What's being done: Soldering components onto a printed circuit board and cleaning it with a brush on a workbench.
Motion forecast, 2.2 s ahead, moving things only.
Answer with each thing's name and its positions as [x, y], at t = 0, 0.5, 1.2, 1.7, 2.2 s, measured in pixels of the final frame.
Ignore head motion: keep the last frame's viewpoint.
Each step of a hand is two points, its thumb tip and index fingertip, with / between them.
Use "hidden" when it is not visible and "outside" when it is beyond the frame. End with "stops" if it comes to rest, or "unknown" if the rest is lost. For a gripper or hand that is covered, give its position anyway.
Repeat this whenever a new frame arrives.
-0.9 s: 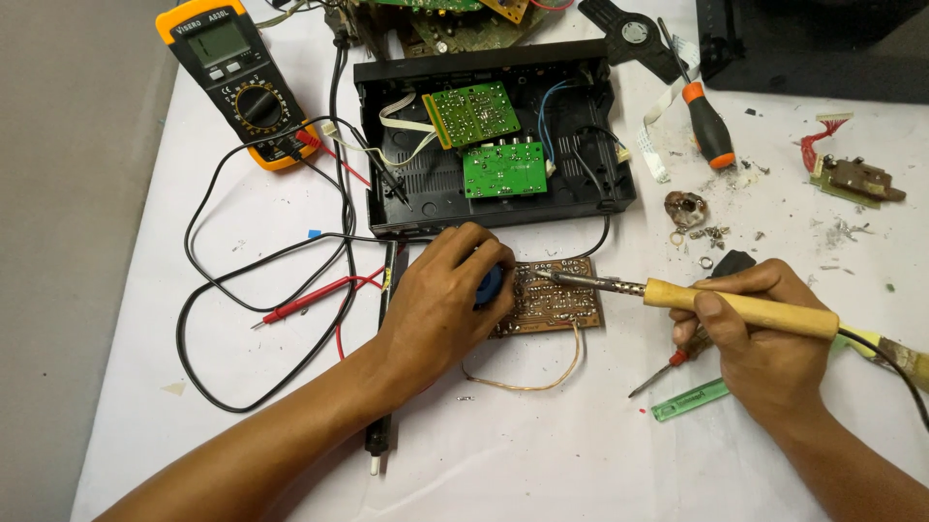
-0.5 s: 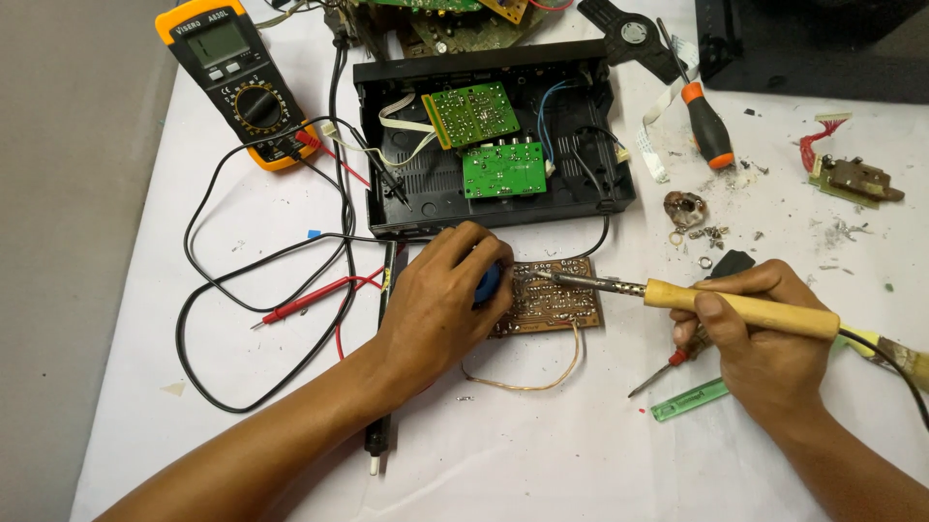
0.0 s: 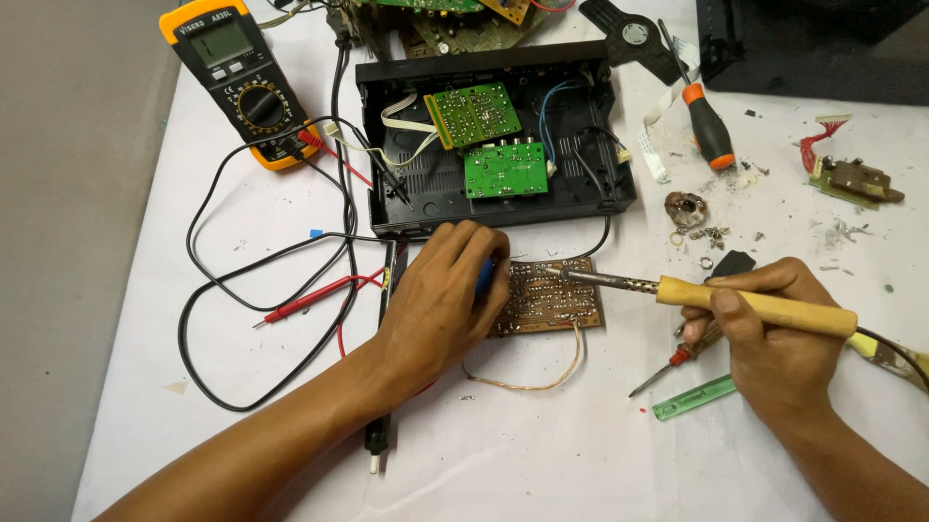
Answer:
soldering iron with wooden handle: [703, 297] [726, 281] [726, 281] [760, 269] [754, 273]
blue solder wire spool: [485, 278] [545, 360] [494, 317] [448, 278] [452, 282]
brown circuit board with looped wire: [541, 297] [541, 297] [514, 297] stops
left hand: [502, 265]/[501, 255] [525, 378]/[536, 362] [522, 341]/[524, 339] [475, 263]/[475, 263] [494, 277]/[484, 264]
right hand: [720, 287]/[730, 294] [756, 268]/[765, 277] [753, 268]/[759, 276] [811, 260]/[804, 268] [799, 265]/[793, 271]

